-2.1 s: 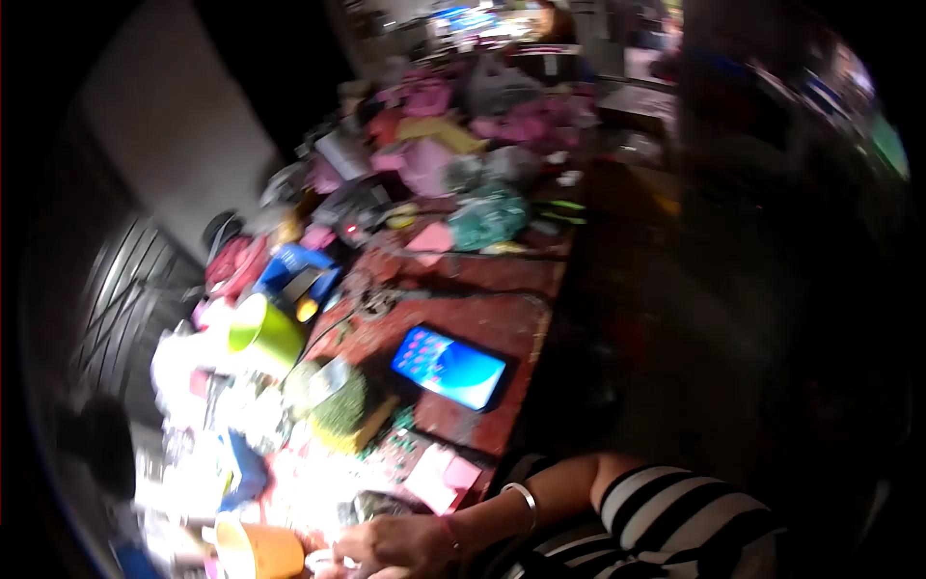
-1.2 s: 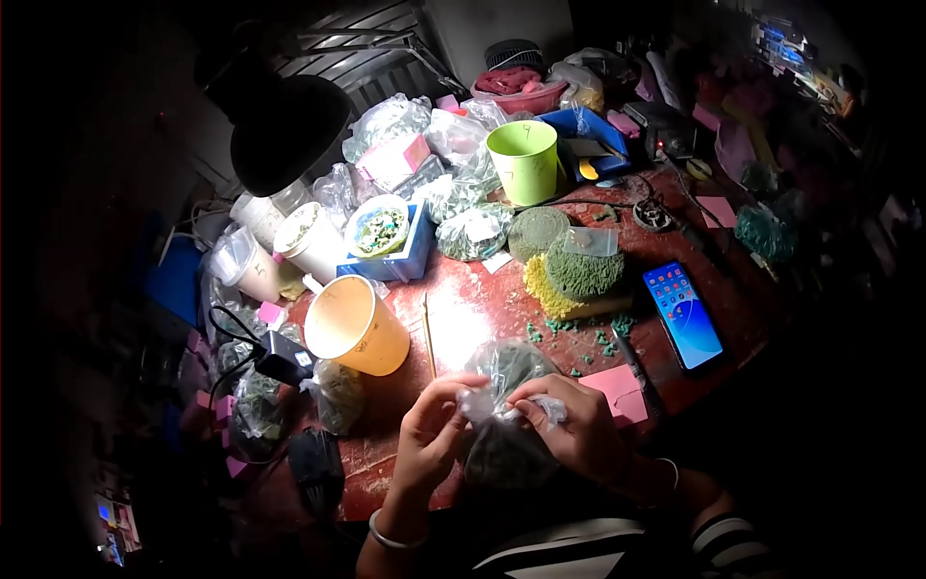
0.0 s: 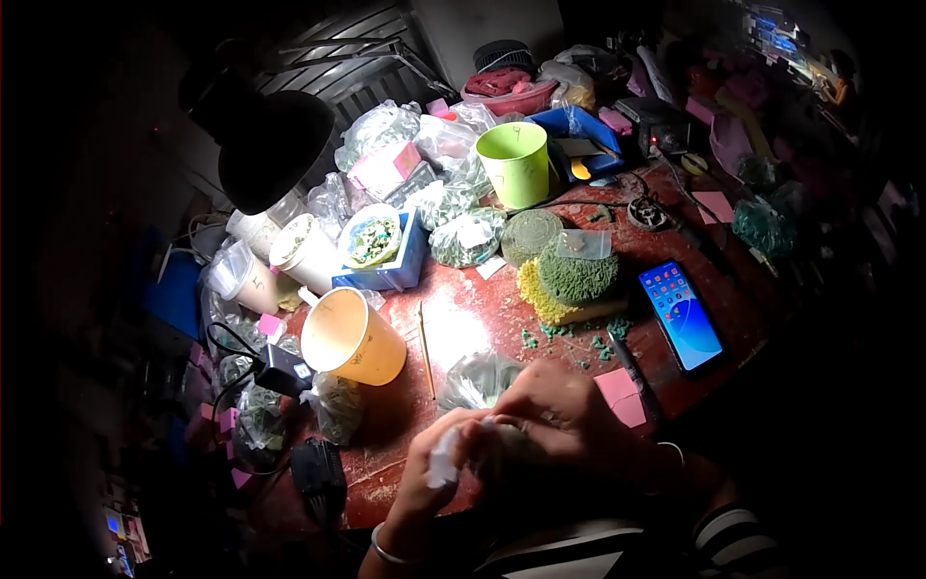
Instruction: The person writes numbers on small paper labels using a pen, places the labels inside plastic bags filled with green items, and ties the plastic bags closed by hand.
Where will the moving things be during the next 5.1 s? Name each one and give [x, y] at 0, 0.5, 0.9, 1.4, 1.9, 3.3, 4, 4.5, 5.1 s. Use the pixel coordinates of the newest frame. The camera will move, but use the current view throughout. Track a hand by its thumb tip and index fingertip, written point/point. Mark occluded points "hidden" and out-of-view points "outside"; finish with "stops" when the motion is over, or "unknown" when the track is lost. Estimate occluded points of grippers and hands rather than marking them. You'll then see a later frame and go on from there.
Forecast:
clear plastic bag of dark green items: [492, 410] [492, 419] [509, 410] [500, 416] [506, 413] [479, 366] [490, 367] [507, 360] [555, 340]
left hand: [480, 431]/[491, 415] [491, 456]/[487, 438] [490, 426]/[484, 420] [474, 430]/[467, 421] [427, 455]/[402, 434] [577, 485]/[542, 473] [577, 486]/[544, 481] [571, 496]/[554, 489] [581, 509]/[580, 504]
right hand: [501, 433]/[498, 415] [528, 460]/[522, 442] [502, 438]/[491, 408] [501, 434]/[504, 417] [508, 404]/[514, 397] [504, 351]/[508, 356] [503, 365]/[509, 363] [526, 374]/[536, 368] [567, 387]/[568, 353]

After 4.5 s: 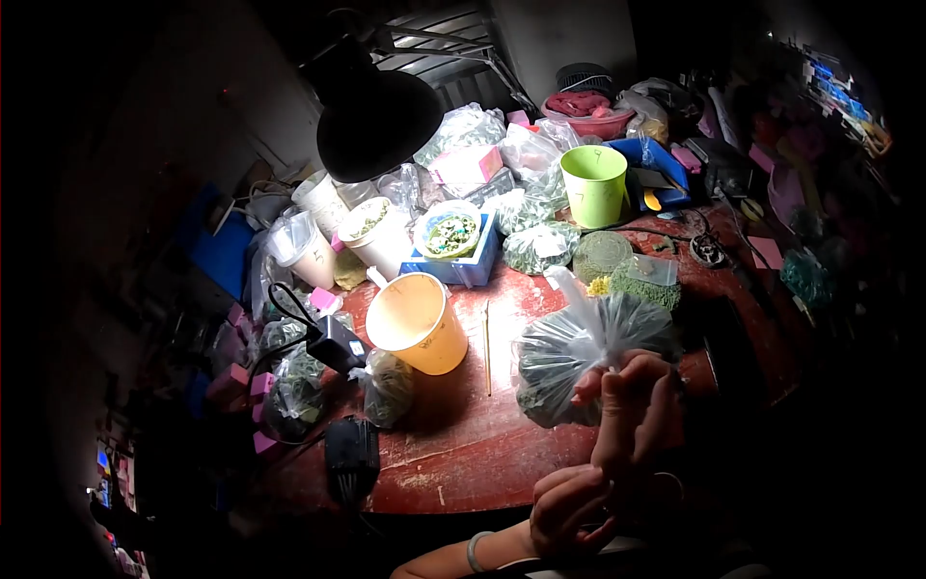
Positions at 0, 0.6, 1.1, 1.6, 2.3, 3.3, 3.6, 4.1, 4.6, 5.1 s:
clear plastic bag of dark green items: [593, 359] [628, 351] [656, 343] [668, 347] [677, 362] [688, 371] [678, 380] [686, 382] [707, 381] [704, 382]
left hand: [616, 501]/[608, 489] [621, 515]/[626, 507] [623, 520]/[631, 514] [633, 527]/[634, 523] [634, 532]/[639, 531] [635, 538]/[641, 536] [634, 537]/[635, 534] [639, 537]/[633, 532] [639, 541]/[645, 524] [634, 545]/[643, 530]
right hand: [608, 374]/[617, 370] [634, 394]/[636, 364] [673, 400]/[677, 379] [708, 402]/[703, 377] [729, 406]/[728, 381] [746, 408]/[750, 382] [757, 406]/[762, 380] [775, 423]/[784, 396] [789, 434]/[800, 406] [796, 432]/[808, 405]

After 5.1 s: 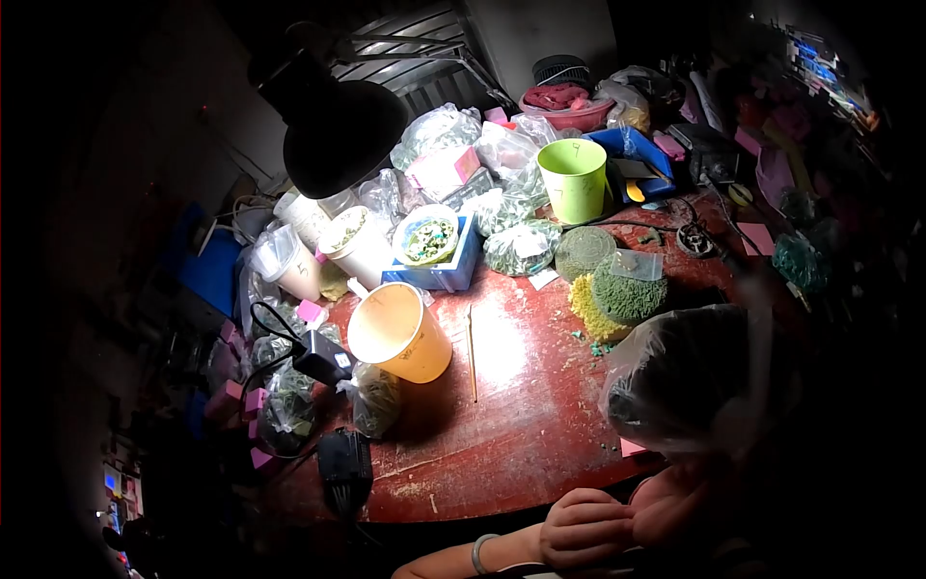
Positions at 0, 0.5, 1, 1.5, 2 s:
clear plastic bag of dark green items: [694, 381] [694, 381] [692, 383] [823, 383] [794, 466]
left hand: [625, 551]/[632, 537] [623, 555]/[626, 549] [626, 552]/[630, 545] [609, 500]/[602, 492] [606, 494]/[587, 505]
right hand: [793, 430]/[805, 401] [795, 429]/[809, 400] [792, 419]/[807, 392] [834, 426]/[845, 409] [802, 467]/[805, 466]

